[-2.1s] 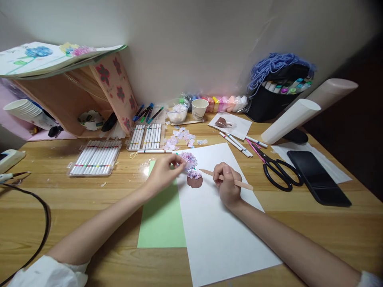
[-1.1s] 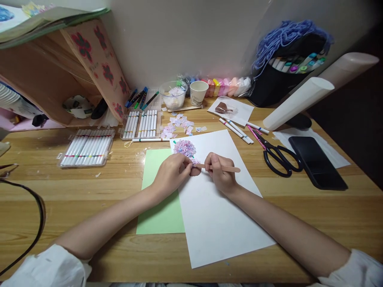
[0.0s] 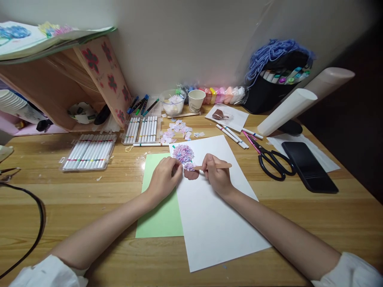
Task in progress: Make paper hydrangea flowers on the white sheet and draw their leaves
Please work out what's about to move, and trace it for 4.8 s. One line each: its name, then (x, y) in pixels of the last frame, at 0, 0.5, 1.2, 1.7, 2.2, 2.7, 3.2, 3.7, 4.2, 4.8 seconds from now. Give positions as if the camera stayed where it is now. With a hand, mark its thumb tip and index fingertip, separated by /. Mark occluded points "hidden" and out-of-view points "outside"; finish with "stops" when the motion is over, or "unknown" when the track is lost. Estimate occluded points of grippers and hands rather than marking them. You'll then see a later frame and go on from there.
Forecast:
pointed wooden craft stick: (212, 167) (220, 167) (226, 163) (228, 169) (224, 167) (221, 166) (224, 167) (226, 170) (232, 165) (226, 162)
left hand: (180, 166)/(180, 169) (171, 143)/(171, 146) (189, 151)/(186, 155) (199, 167)/(198, 169) (198, 165)/(197, 169) (188, 160)/(186, 164) (178, 164)/(175, 172) (192, 172)/(192, 169) (185, 147)/(185, 149) (163, 93)/(168, 89)
right hand: (208, 154)/(205, 170) (222, 152)/(212, 170) (230, 149)/(220, 167) (228, 153)/(220, 174) (225, 153)/(215, 173) (220, 152)/(213, 171) (225, 151)/(216, 171) (227, 154)/(217, 174) (237, 150)/(223, 167) (230, 149)/(218, 164)

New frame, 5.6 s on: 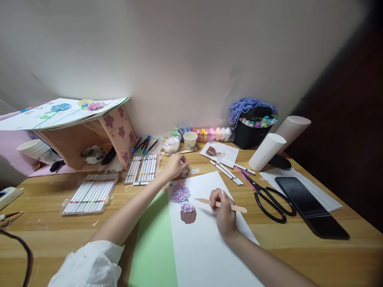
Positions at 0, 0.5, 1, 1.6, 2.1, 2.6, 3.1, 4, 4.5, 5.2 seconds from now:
pointed wooden craft stick: (221, 205) (222, 205) (220, 204) (213, 201) (214, 202) (228, 207) (219, 212) (219, 208) (215, 209) (215, 209)
small lilac paper petal: hidden (180, 172) (176, 163) (195, 194) (195, 200) (198, 212) (197, 212) hidden hidden hidden
left hand: (188, 164)/(186, 165) (183, 172)/(181, 172) (180, 160)/(177, 168) (198, 197)/(191, 198) (194, 198)/(190, 201) (192, 212)/(190, 215) (194, 213)/(192, 214) (191, 246)/(188, 252) stops
right hand: (222, 191)/(214, 207) (222, 190)/(215, 207) (220, 189)/(213, 206) (200, 195)/(199, 194) (199, 198)/(203, 199) (226, 195)/(218, 207) (214, 195)/(213, 219) (212, 192)/(212, 216) (208, 194)/(209, 217) (210, 195)/(210, 218)

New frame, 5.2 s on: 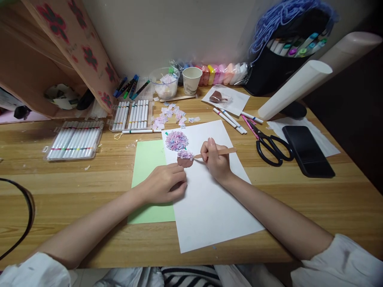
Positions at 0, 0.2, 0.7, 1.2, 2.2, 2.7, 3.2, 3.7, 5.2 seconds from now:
pointed wooden craft stick: (214, 153) (213, 151) (214, 150) (213, 150) (219, 149) (220, 148) (225, 153) (217, 156) (213, 153)
small lilac paper petal: hidden hidden hidden hidden hidden (172, 106) (188, 155) (191, 158) hidden
left hand: (185, 183)/(180, 188) (185, 183)/(180, 187) (185, 183)/(180, 187) (183, 184)/(179, 188) (177, 115)/(176, 114) (172, 111)/(172, 108) (187, 153)/(183, 146) (187, 157)/(189, 152) (176, 161)/(170, 173)
right hand: (210, 138)/(206, 162) (213, 135)/(207, 159) (216, 131)/(210, 156) (211, 135)/(206, 158) (219, 132)/(211, 155) (219, 132)/(210, 154) (225, 136)/(214, 160) (212, 142)/(209, 165) (208, 138)/(205, 160)

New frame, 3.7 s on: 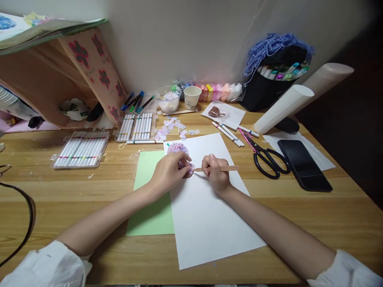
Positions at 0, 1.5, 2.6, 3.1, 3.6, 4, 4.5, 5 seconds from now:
small lilac paper petal: hidden hidden hidden hidden hidden (176, 129) (172, 158) (165, 167)
left hand: (188, 167)/(190, 163) (177, 171)/(171, 183) (177, 172)/(172, 183) (165, 137)/(163, 142) (180, 130)/(179, 132) (181, 125)/(176, 132) (175, 159)/(174, 155) (163, 164)/(163, 161)
right hand: (211, 154)/(208, 176) (207, 151)/(204, 171) (204, 157)/(203, 176) (217, 149)/(211, 171) stops

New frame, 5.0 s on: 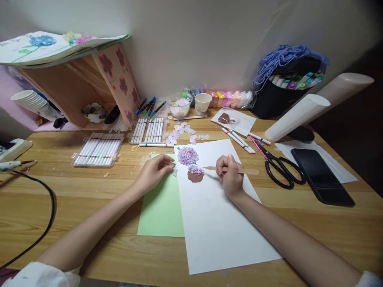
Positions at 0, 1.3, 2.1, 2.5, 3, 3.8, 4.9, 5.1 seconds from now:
pointed wooden craft stick: (231, 170) (220, 178) (215, 172) (225, 175) (225, 175) (225, 175) (226, 176) (227, 178)
small lilac paper petal: (175, 170) (194, 169) hidden hidden hidden hidden hidden hidden
small lilac paper petal: hidden hidden hidden hidden hidden (189, 132) (185, 168) (189, 174)
left hand: (174, 166)/(174, 163) (191, 168)/(191, 165) (185, 165)/(187, 165) (179, 156)/(180, 155) (181, 135)/(179, 134) (190, 131)/(188, 133) (187, 169)/(184, 163) (190, 175)/(187, 170)
right hand: (230, 155)/(221, 176) (210, 166)/(209, 183) (206, 160)/(207, 178) (221, 160)/(214, 180) (220, 159)/(213, 179) (220, 160)/(214, 180) (223, 162)/(215, 181) (223, 164)/(215, 183)

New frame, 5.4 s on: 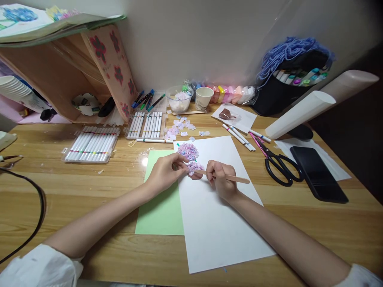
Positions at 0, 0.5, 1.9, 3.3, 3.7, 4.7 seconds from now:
pointed wooden craft stick: (223, 175) (215, 180) (215, 175) (225, 170) (226, 171) (214, 161)
small lilac paper petal: hidden hidden hidden hidden (183, 128) (183, 149)
left hand: (188, 170)/(188, 163) (188, 169)/(188, 163) (188, 167)/(187, 170) (181, 132)/(180, 133) (184, 131)/(182, 132) (182, 149)/(180, 147)
right hand: (216, 162)/(210, 182) (206, 168)/(200, 183) (207, 162)/(206, 180) (221, 155)/(215, 176) (222, 155)/(215, 176) (197, 156)/(202, 157)

